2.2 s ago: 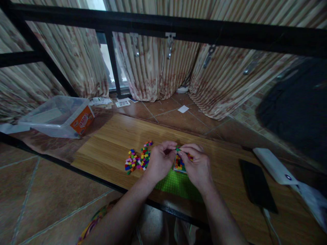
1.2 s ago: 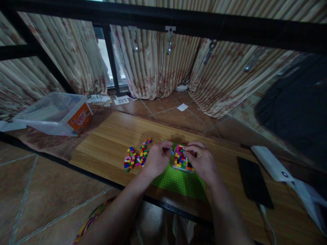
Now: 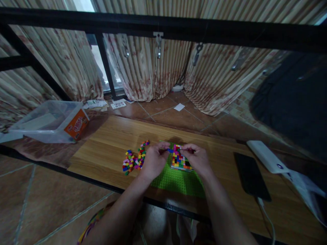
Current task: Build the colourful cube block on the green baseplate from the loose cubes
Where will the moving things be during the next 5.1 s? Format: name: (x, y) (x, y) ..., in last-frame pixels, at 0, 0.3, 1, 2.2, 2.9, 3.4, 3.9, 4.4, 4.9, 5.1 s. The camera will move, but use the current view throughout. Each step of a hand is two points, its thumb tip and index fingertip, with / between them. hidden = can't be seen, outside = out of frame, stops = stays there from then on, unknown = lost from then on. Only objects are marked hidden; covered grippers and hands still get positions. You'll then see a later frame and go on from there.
left hand: (169, 152)/(171, 146) (170, 153)/(172, 146) (171, 152)/(174, 148) (171, 149)/(173, 146) (173, 148)/(172, 145) (160, 144)/(164, 142) (148, 151)/(155, 148) (150, 157)/(157, 156) (153, 152)/(156, 154) (156, 149)/(161, 150)
right hand: (180, 150)/(181, 150) (188, 144)/(187, 146) (186, 145)/(184, 147) (179, 149)/(179, 150) (179, 150)/(179, 150) (181, 149)/(181, 150) (186, 146)/(186, 146) stops

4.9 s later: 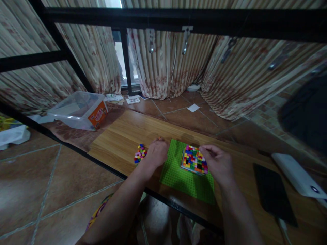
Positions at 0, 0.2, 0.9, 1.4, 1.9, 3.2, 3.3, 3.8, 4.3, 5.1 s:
left hand: (164, 149)/(167, 152) (168, 146)/(173, 148) (189, 148)/(194, 149) (189, 149)/(194, 149) (188, 150)/(193, 149) (188, 148)/(192, 149) (188, 149)/(192, 149) (189, 149)/(189, 145) (188, 149)/(191, 145) (164, 140)/(170, 136)

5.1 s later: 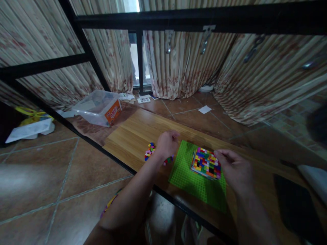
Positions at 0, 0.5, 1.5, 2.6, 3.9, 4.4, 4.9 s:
orange cube: hidden hidden (203, 148) (209, 157) hidden hidden hidden
left hand: (175, 139)/(181, 137) (173, 147)/(175, 147) (201, 151)/(203, 148) (191, 148)/(194, 146) (195, 152)/(199, 150) (195, 153)/(200, 151) (200, 154)/(204, 148)
right hand: (215, 152)/(214, 153) (212, 150)/(211, 152) (208, 150)/(204, 148) (212, 157)/(209, 157) (206, 156)/(207, 158) (206, 156)/(206, 159) (207, 153)/(202, 150)

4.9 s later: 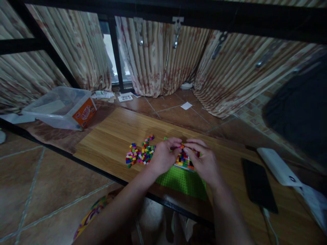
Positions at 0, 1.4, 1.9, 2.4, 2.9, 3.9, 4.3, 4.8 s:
orange cube: (182, 146) (187, 153) hidden hidden hidden hidden hidden hidden
magenta cube: hidden (175, 144) (175, 144) (179, 145) (185, 146) (189, 154) hidden hidden
left hand: (181, 150)/(184, 144) (176, 147)/(179, 143) (177, 146)/(179, 144) (180, 147)/(183, 146) (184, 149)/(187, 144) (178, 148)/(181, 146) (178, 148)/(181, 146) (168, 140)/(170, 137)
right hand: (187, 149)/(182, 146) (190, 153)/(189, 154) (188, 152)/(189, 154) (193, 150)/(191, 152) (187, 149)/(184, 148) (191, 152)/(192, 153) (193, 150)/(193, 152) (190, 150)/(191, 151)

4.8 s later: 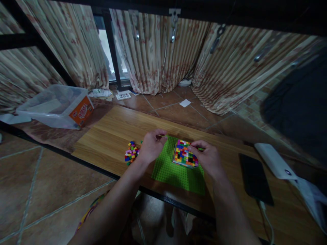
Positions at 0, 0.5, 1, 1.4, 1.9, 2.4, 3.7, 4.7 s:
left hand: (167, 138)/(168, 134) (138, 134)/(140, 131) (138, 144)/(144, 142) (143, 139)/(147, 140) (189, 150)/(196, 142) (190, 150)/(199, 142) (192, 151)/(198, 143) (153, 145)/(155, 146)
right hand: (188, 146)/(190, 147) (189, 146)/(190, 148) (196, 143)/(195, 145) (196, 142)/(195, 144) (198, 141)/(195, 145) (201, 142)/(197, 145) (194, 148)/(193, 149) (195, 146)/(195, 150)

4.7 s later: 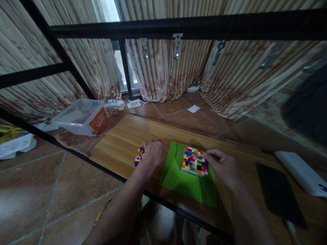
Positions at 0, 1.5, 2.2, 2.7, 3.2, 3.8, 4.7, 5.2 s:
left hand: (161, 151)/(163, 152) (195, 154)/(196, 153) (185, 149)/(188, 149) (190, 153)/(194, 154) (191, 156)/(196, 155) (185, 150)/(189, 150) (163, 142)/(163, 146) (162, 155)/(164, 158)
right hand: (204, 153)/(204, 157) (203, 152)/(201, 153) (202, 155)/(200, 157) (202, 155)/(199, 157) (203, 154)/(201, 155) (200, 153)/(201, 155) (209, 149)/(209, 151) (208, 150)/(208, 151)

